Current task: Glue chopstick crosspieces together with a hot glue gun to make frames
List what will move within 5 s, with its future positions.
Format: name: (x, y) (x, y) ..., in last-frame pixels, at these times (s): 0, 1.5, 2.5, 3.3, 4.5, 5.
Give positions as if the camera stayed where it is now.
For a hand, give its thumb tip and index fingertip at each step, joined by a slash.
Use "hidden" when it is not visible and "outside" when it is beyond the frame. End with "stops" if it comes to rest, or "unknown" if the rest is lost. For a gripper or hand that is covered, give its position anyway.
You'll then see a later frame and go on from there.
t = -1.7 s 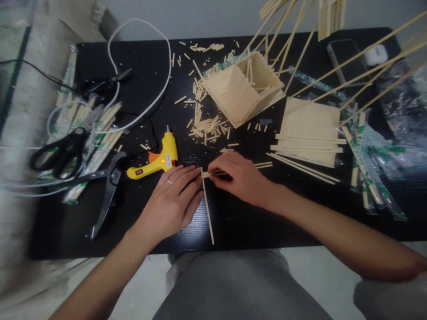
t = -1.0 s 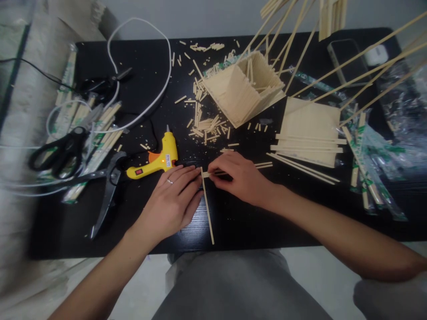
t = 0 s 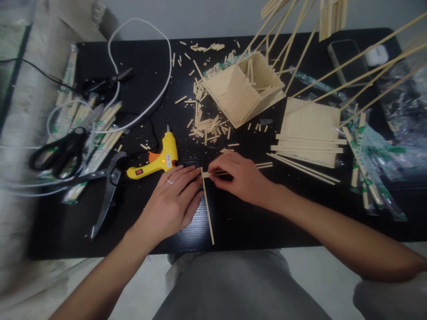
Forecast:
yellow hot glue gun: (161, 160) (161, 160) (161, 160) (161, 160) (142, 160) (174, 177)
left hand: (200, 192)/(207, 179) (199, 192)/(208, 178) (199, 192)/(208, 180) (197, 190)/(205, 181) (141, 173)/(143, 163) (169, 186)/(165, 188)
right hand: (211, 173)/(210, 176) (221, 171)/(211, 169) (218, 174)/(210, 169) (217, 175)/(211, 172) (220, 176)/(211, 170) (221, 176)/(212, 171)

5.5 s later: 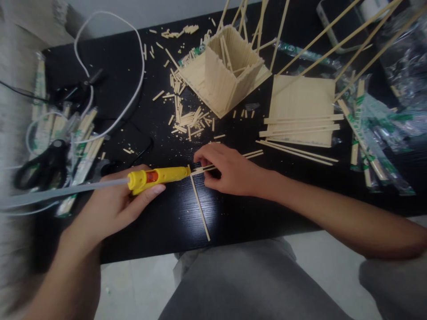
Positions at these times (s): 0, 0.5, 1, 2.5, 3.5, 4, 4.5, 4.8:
left hand: (159, 186)/(152, 192) (162, 185)/(157, 188) (169, 185)/(160, 189) (167, 188)/(158, 190) (168, 188)/(162, 189) (163, 186)/(160, 186) (162, 188)/(159, 187) (150, 189)/(149, 190)

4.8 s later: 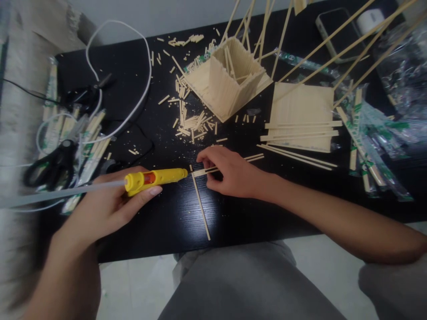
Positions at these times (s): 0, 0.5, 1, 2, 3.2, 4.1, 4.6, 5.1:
yellow hot glue gun: (156, 179) (161, 180) (163, 181) (161, 181) (151, 159) stops
left hand: (154, 189)/(154, 190) (161, 190)/(158, 188) (162, 191)/(157, 191) (161, 191)/(157, 190) (182, 192)/(184, 178) (191, 191)/(195, 175) (191, 190)/(192, 173) (197, 196)/(193, 169)

